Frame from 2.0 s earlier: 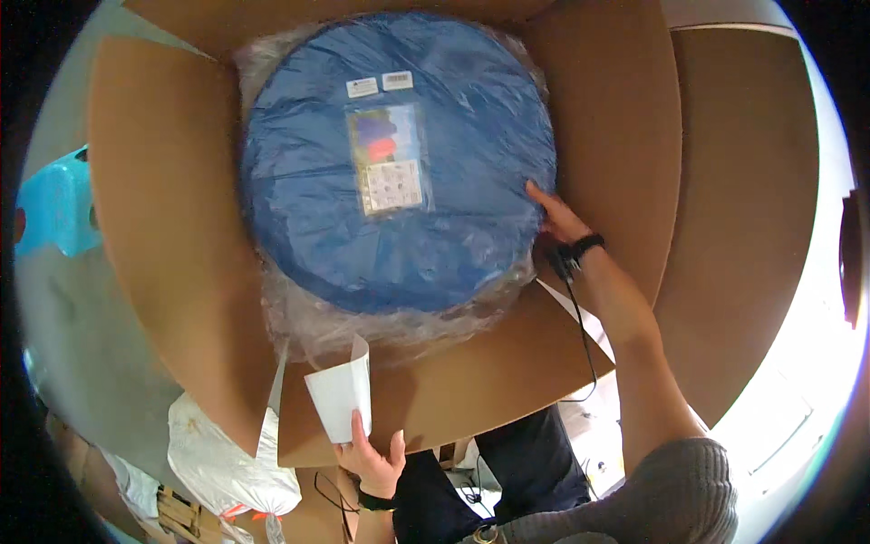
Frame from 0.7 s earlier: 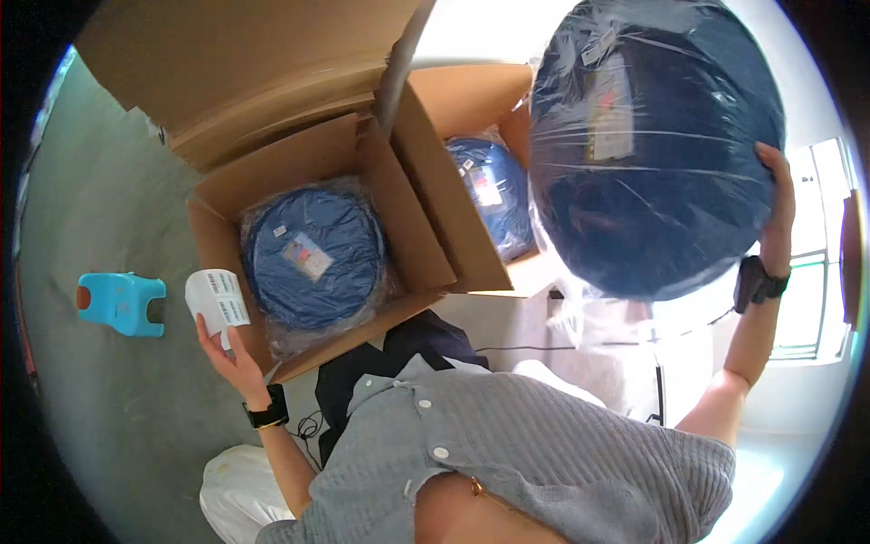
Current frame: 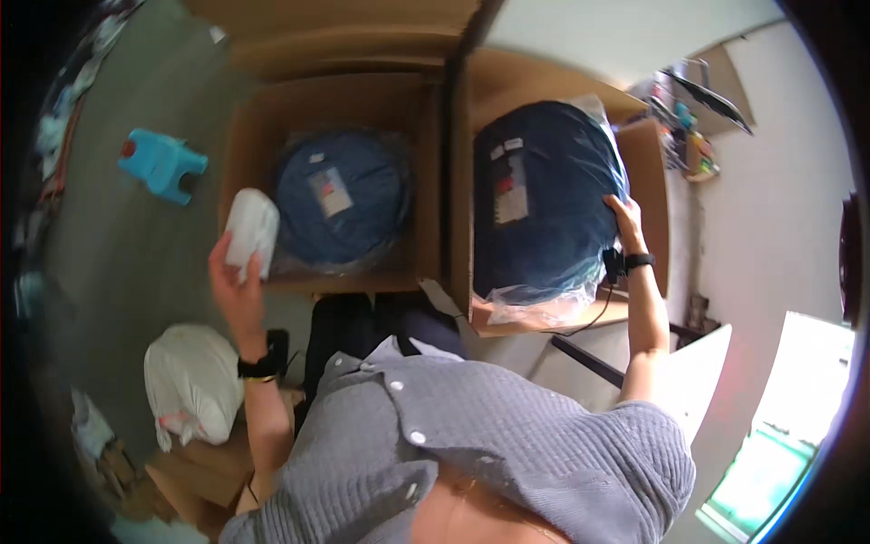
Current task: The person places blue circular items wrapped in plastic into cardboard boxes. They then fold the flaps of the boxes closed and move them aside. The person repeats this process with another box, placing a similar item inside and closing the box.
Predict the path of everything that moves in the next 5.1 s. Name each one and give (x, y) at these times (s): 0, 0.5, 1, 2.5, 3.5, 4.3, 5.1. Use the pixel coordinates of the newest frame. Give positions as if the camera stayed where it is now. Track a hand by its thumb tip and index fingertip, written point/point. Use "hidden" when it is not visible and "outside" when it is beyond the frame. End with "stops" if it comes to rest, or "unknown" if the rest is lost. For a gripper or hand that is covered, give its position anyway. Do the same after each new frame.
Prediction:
blue round item in plastic wrap: (544, 204) (520, 216) stops
blue round item in plastic wrap: (341, 199) (341, 199) (341, 199) (341, 199) (353, 196) (349, 190) (539, 237)
white sheet of barcode labels: (252, 234) (321, 238) (262, 241) (296, 277) (298, 273) (304, 258) (231, 231)
small barcode sticker: hidden (353, 250) (308, 248) (361, 156) (357, 153) (335, 148) (505, 124)
left hand: (258, 255)/(235, 234) (298, 247)/(266, 203) (249, 254)/(245, 212) (295, 297)/(280, 288) (295, 293)/(282, 280) (306, 279)/(291, 268) (232, 243)/(218, 231)
right hand: (610, 201)/(608, 201) (518, 264)/(520, 216) (289, 257)/(296, 227) (355, 153)/(361, 154) (416, 199)/(431, 197) (383, 212)/(390, 208) (724, 214)/(711, 184)

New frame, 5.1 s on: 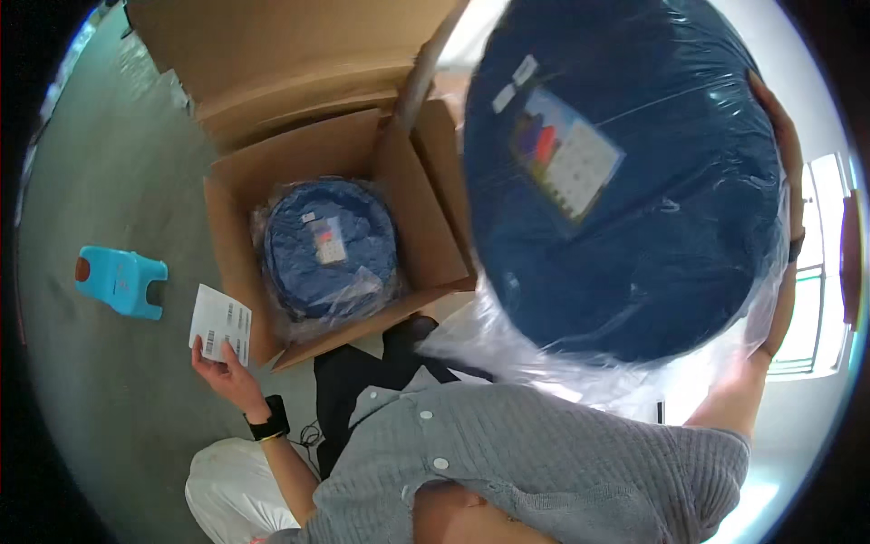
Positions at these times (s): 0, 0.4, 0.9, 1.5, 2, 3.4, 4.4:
blue round item in plastic wrap: (623, 177) (656, 144) (544, 184) (542, 168) (542, 168) hidden hidden
blue round item in plastic wrap: (330, 248) (330, 248) (330, 248) (330, 248) (330, 248) (330, 248) (313, 219)
white sheet of barcode labels: (220, 325) (260, 298) (326, 293) (437, 335) (245, 328) (333, 370) (327, 355)
small barcode sticker: (525, 69) (512, 111) (503, 141) (533, 88) hidden hidden hidden
small barcode sticker: hidden hidden hidden hidden (311, 214) (333, 198) (331, 199)
left hand: (227, 339)/(205, 331) (252, 330)/(218, 317) (321, 324)/(252, 292) (433, 343)/(405, 297) (257, 372)/(225, 343) (348, 393)/(328, 385) (344, 379)/(322, 369)
right hand: (764, 89)/(740, 67) (680, 79)/(671, 93) (623, 138)/(617, 142) (458, 316)/(452, 291) (309, 202)/(315, 199) (327, 200)/(339, 189) (409, 230)/(412, 238)

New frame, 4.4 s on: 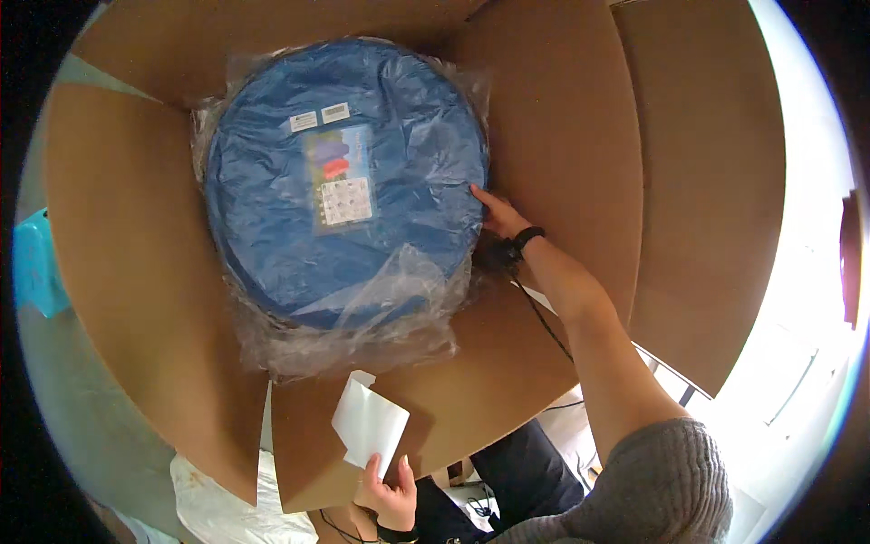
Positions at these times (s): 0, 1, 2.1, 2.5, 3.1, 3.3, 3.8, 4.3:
blue round item in plastic wrap: (347, 184) (786, 330) (744, 200) (744, 200) (744, 200) (744, 200) hidden hidden
white sheet of barcode labels: (368, 424) outside hidden hidden hidden hidden (314, 481) (342, 465)
small barcode sticker: hidden hidden hidden hidden hidden hidden (370, 461) (352, 127)
left hand: (407, 461)/(372, 458) outside unknown
right hand: (473, 186)/(462, 191) (846, 269)/(826, 247) (775, 208)/(774, 210) unknown

